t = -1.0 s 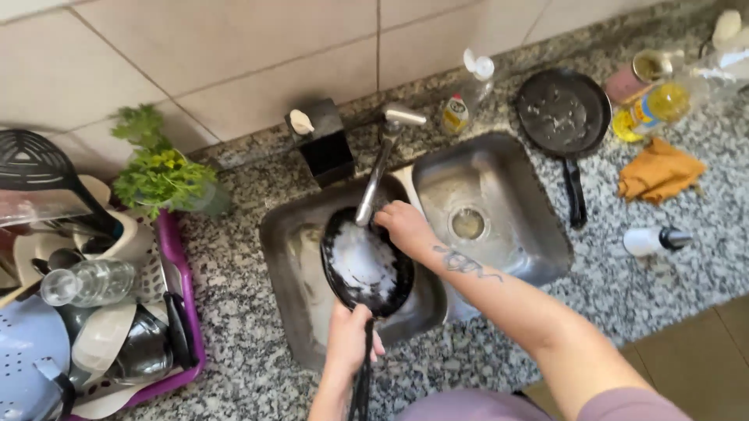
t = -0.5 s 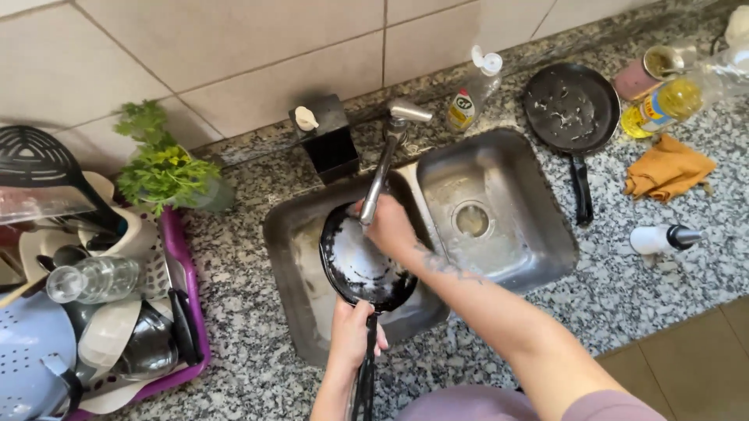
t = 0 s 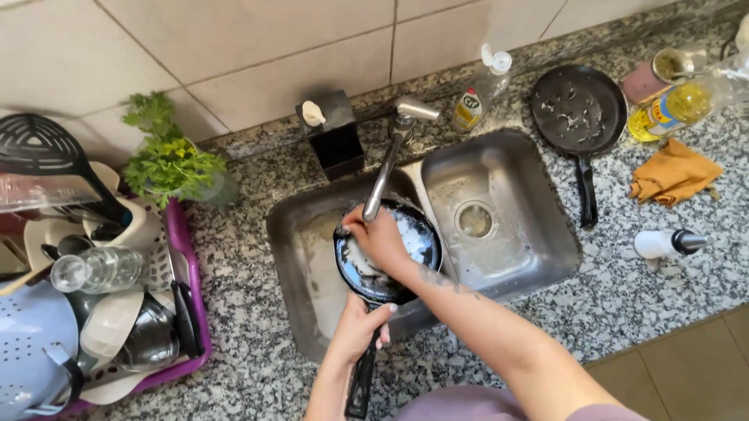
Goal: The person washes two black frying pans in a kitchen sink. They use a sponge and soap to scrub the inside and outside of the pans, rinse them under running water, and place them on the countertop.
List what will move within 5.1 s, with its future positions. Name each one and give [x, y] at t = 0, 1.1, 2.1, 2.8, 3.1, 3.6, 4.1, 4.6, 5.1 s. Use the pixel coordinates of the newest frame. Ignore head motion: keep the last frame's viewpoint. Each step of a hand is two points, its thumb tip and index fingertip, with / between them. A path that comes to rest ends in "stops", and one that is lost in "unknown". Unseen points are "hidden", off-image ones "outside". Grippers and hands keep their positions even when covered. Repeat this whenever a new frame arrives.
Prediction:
soapy black frying pan: [387, 251] [366, 251] [354, 247] [370, 259] [371, 259] [364, 255] [345, 251] [334, 239] [366, 253]
steel wool scourer: [343, 233] [343, 247] [382, 231] [359, 231] [346, 231] [326, 231] [373, 259] [413, 284] [413, 284]
left hand: [391, 306]/[375, 278] [377, 305]/[361, 284] [372, 298]/[354, 280] [384, 312]/[364, 285] [379, 312]/[359, 284] [368, 313]/[349, 283] [354, 306]/[339, 279] [366, 276]/[357, 266] [316, 274]/[307, 268]
right hand: [346, 232]/[342, 232] [357, 266]/[349, 266] [385, 240]/[381, 238] [372, 220]/[367, 218] [354, 221]/[355, 216] [334, 254]/[324, 255] [388, 276]/[375, 272] [379, 314]/[383, 322] [452, 275]/[442, 258]

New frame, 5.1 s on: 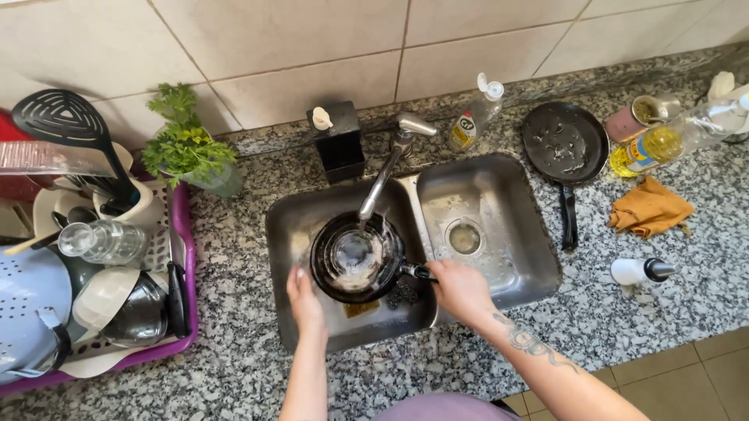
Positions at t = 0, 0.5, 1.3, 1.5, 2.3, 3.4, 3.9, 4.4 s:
soapy black frying pan: [357, 257] [360, 260] [333, 241] [285, 230] [357, 249] [457, 221] [558, 215] [677, 208]
shallow black frying pan with food scraps: [564, 143] [564, 143] [564, 143] [564, 143] [564, 143] [564, 143] [572, 151] outside
left hand: [308, 271]/[299, 266] [349, 210]/[332, 195] [286, 233]/[279, 224] [235, 229]/[222, 215] [314, 327]/[318, 311] [481, 284]/[481, 289] unknown
right hand: [436, 285]/[429, 269] [431, 287]/[433, 267] [408, 262]/[407, 248] [362, 247]/[360, 232] [420, 248]/[432, 234] [553, 301]/[539, 307] [594, 229]/[603, 221] outside

